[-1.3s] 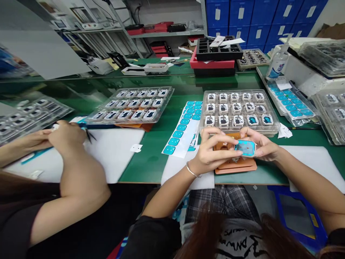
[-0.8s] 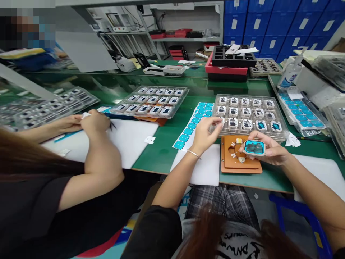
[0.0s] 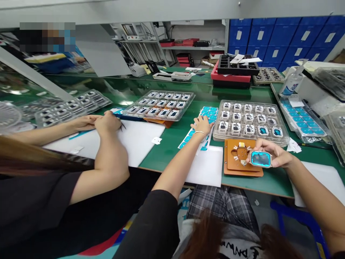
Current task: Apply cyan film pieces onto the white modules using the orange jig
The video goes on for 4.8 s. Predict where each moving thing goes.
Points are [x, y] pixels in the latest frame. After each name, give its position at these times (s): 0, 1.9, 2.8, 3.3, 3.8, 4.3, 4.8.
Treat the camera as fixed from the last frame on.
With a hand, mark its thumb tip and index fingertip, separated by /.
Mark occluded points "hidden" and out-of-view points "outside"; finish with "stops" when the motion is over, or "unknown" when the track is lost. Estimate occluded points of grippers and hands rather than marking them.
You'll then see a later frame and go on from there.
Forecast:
white square module with cyan film: [261, 159] [272, 120] stops
white square module: [271, 110] [270, 107] [250, 145] [248, 146] [241, 150] stops
left hand: [212, 123]/[209, 121] [243, 164]/[243, 160] [241, 164]/[241, 160] [242, 159]/[241, 150] [244, 159]/[240, 147] stops
right hand: [275, 166]/[256, 152] [267, 110]/[268, 107] [253, 152]/[253, 147] [250, 155]/[250, 151] [245, 158]/[245, 155] [245, 158]/[244, 155] [246, 158]/[242, 154]

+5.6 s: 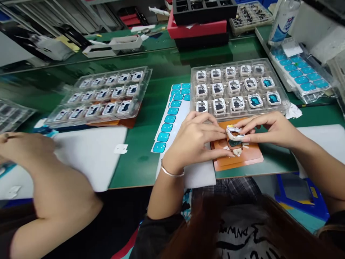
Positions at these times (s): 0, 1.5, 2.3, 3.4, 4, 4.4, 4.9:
white square module: [236, 134] [243, 126] [234, 140] [249, 144] [256, 140] [255, 143] [254, 146]
cyan film piece: [234, 142] [234, 141] [234, 141] [248, 143] [255, 140] [254, 143] [252, 146]
left hand: [235, 157]/[227, 141] [237, 166]/[234, 148] [242, 156]/[229, 132] [252, 158]/[258, 123] [246, 151]/[249, 141] [244, 152]/[245, 153] [244, 152]/[248, 156]
right hand: [241, 143]/[238, 136] [250, 132]/[245, 131] [241, 146]/[237, 146] [252, 162]/[249, 126] [265, 155]/[245, 126] [265, 161]/[247, 129] [257, 164]/[248, 132]

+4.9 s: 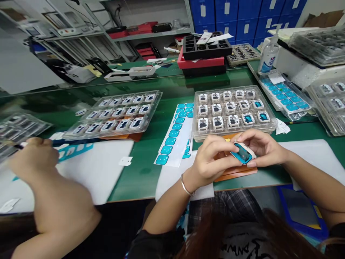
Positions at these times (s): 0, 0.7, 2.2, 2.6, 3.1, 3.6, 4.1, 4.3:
white square module: [243, 153] [242, 145] [254, 94] stops
backing sheet of cyan films: [175, 135] [175, 135] [175, 135] [179, 133] [179, 131] [181, 132] stops
cyan film piece: [242, 154] [242, 145] [254, 94] stops
left hand: [237, 160]/[241, 164] [239, 153]/[235, 140] [216, 132]/[215, 127] [169, 162]/[163, 149] [179, 164]/[169, 156] [175, 163]/[166, 156] stops
right hand: [249, 170]/[239, 143] [251, 156]/[237, 136] [259, 101]/[255, 102] [239, 119]/[238, 119] [240, 118]/[239, 120] [239, 124]/[236, 123] [237, 124]/[239, 117] [242, 122]/[242, 115]

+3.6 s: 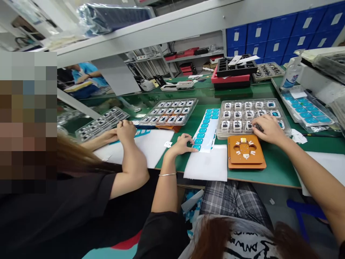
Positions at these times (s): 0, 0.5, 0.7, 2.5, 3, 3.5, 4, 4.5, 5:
white square module: [250, 125] [253, 124] [253, 122] hidden [258, 135] [251, 140] [244, 145] stops
cyan film piece: hidden hidden hidden [254, 149] [244, 146] stops
left hand: [199, 152]/[193, 146] [198, 151]/[194, 145] [198, 151]/[194, 145] [243, 156]/[250, 157] [242, 149]/[245, 146] [245, 154]/[242, 147] [245, 156]/[243, 139] stops
right hand: [254, 127]/[252, 127] [252, 127]/[255, 121] [256, 125]/[257, 120] unknown

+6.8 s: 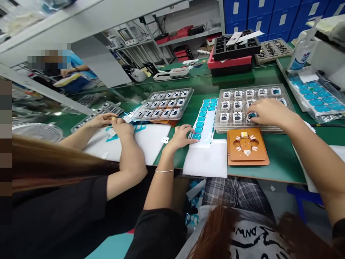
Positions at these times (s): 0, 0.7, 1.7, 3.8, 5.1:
white square module: [238, 117] [237, 116] [258, 128] [255, 143] [255, 139]
left hand: [198, 141]/[194, 134] [202, 143]/[196, 136] [201, 140]/[196, 134] [244, 145]/[246, 146] [244, 151]/[245, 147]
right hand: [251, 115]/[246, 115] [240, 120]/[235, 121] [264, 128]/[263, 115] [261, 151]/[253, 139] [262, 145]/[255, 139]

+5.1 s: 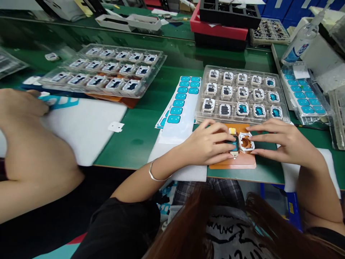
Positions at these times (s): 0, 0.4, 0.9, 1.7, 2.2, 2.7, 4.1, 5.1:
white square module: [246, 142] [236, 142] [233, 142] [243, 149] [250, 148] [253, 142] [227, 109] [224, 112]
white square module: [208, 106] [208, 106] [208, 106] [208, 106] [208, 106] [208, 106] [208, 106] [219, 102]
cyan film piece: [235, 145] [235, 143] [233, 143] [244, 149] [251, 149] [253, 142] hidden [224, 112]
left hand: [232, 156]/[233, 149] [235, 155]/[232, 132] [235, 154]/[231, 133] [241, 168]/[248, 135] [239, 161]/[243, 142] [235, 154]/[246, 139] [176, 115]/[171, 113] [198, 110]/[195, 109]
right hand: [254, 150]/[247, 142] [242, 152]/[240, 142] [238, 152]/[236, 143] [242, 166]/[248, 138] [268, 160]/[246, 139] [256, 159]/[256, 134] [229, 111]/[229, 100] [226, 107]/[225, 98]

